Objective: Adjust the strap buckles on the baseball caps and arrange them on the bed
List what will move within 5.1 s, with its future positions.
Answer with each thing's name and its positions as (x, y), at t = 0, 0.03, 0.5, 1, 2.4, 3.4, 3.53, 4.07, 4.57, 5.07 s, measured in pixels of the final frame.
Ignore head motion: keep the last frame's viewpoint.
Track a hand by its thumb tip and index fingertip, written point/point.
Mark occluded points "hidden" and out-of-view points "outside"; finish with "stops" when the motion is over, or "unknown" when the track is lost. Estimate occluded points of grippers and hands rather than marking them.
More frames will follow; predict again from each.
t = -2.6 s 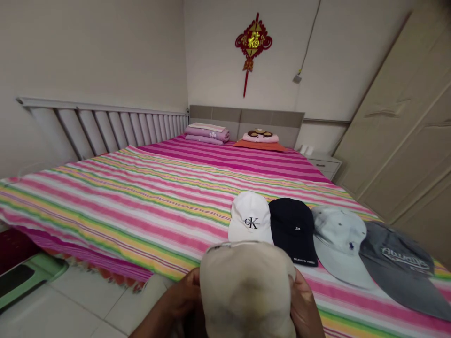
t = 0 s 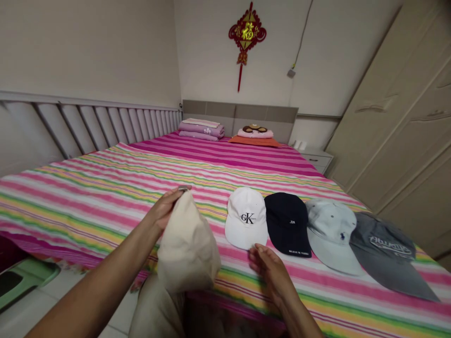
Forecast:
beige baseball cap: (187, 246) (187, 242) (178, 226) (172, 215) (172, 215) (172, 215) (172, 215) (172, 215) (172, 215) hidden
white CK baseball cap: (247, 218) (247, 218) (247, 218) (247, 218) (229, 247) (259, 318) (258, 319) (257, 303) (230, 274) (171, 209)
right hand: (259, 246)/(257, 245) (260, 246)/(260, 246) (264, 247)/(267, 247) (265, 240)/(268, 244) (251, 265)/(246, 250) (279, 282)/(282, 294) (280, 283)/(281, 293) (289, 258)/(287, 260) (279, 240)/(276, 235) (305, 272)/(306, 273)

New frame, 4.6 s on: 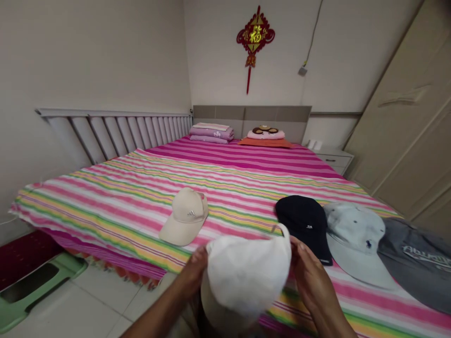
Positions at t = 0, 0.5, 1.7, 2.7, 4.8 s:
white CK baseball cap: (247, 277) (185, 211) (189, 212) (189, 212) hidden
dark navy baseball cap: (304, 225) (304, 225) (272, 297) (277, 325) (189, 211)
left hand: (211, 242)/(215, 235) (173, 195)/(169, 194) (243, 254)/(250, 241) (262, 281)/(272, 274) (187, 196)/(186, 187)
right hand: (296, 244)/(292, 239) (326, 281)/(327, 282) unknown

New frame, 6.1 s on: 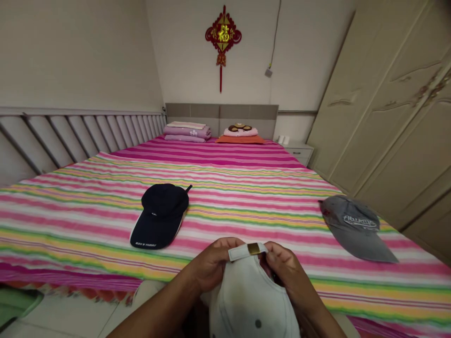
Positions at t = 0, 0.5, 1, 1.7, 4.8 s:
pale blue baseball cap: (252, 299) (246, 312) (246, 309) (239, 289) (155, 213)
gray Always baseball cap: (356, 227) (356, 227) (356, 227) (356, 227) (227, 277)
left hand: (241, 256)/(249, 253) (246, 265)/(239, 265) (228, 254)/(227, 259) (207, 306)/(217, 299) (216, 252)/(226, 245)
right hand: (265, 250)/(260, 261) (255, 261)/(260, 268) (271, 238)/(278, 253) (265, 223)/(263, 227) (270, 288)/(273, 299)

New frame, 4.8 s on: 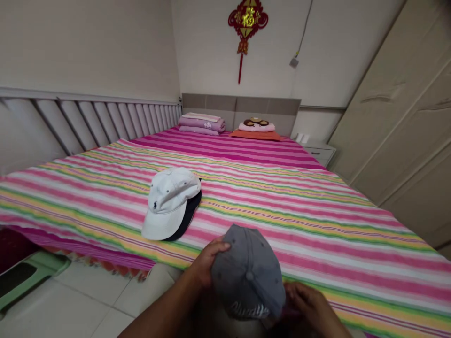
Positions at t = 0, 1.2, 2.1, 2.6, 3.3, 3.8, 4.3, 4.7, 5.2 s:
gray Always baseball cap: (248, 276) (249, 316) (246, 319) (244, 321) (246, 315) (249, 315) (252, 316) (251, 303) (239, 260)
left hand: (231, 247)/(241, 241) (248, 272)/(246, 273) (249, 269)/(245, 274) (250, 274)/(246, 278) (249, 271)/(245, 275) (250, 269)/(246, 274) (248, 274)/(247, 273) (230, 246)/(228, 247) (224, 206)/(223, 206)
right hand: (284, 290)/(286, 302) (259, 279)/(250, 267) (264, 269)/(263, 281) (258, 269)/(256, 280) (259, 277)/(253, 280) (255, 278)/(253, 273) (268, 263)/(267, 263) (284, 249)/(288, 261) (276, 213)/(273, 220)

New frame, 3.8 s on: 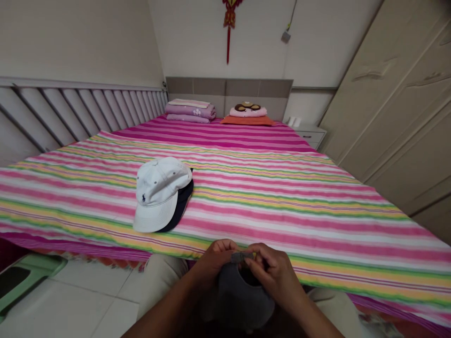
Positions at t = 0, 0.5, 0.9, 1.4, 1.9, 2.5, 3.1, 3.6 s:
gray Always baseball cap: (241, 294) (243, 294) (242, 282) (232, 244) (227, 243) (171, 138) (156, 188) (160, 186)
left hand: (242, 252)/(239, 256) (240, 256)/(239, 255) (221, 232)/(220, 233) (215, 194)/(214, 194) (205, 253)/(201, 252) (148, 161)/(147, 153) (136, 212)/(131, 209) (165, 227)/(146, 206)
right hand: (247, 259)/(246, 255) (259, 245)/(259, 244) (275, 230)/(279, 241) (267, 197)/(264, 204) (257, 225)/(257, 227) (263, 234)/(260, 237) stops

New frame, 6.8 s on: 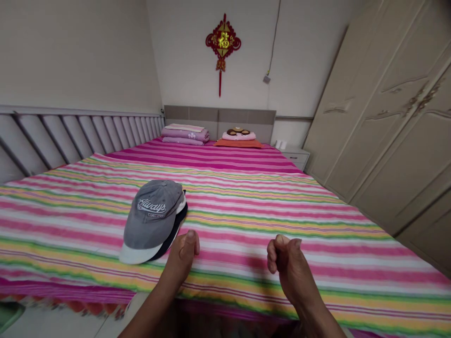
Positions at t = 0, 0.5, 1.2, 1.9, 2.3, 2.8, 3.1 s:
gray Always baseball cap: (154, 213) (154, 213) (154, 213) (176, 195) (232, 267) (243, 297) (242, 291)
right hand: (297, 238)/(280, 256) (249, 259)/(251, 262) (233, 288)/(235, 300) unknown

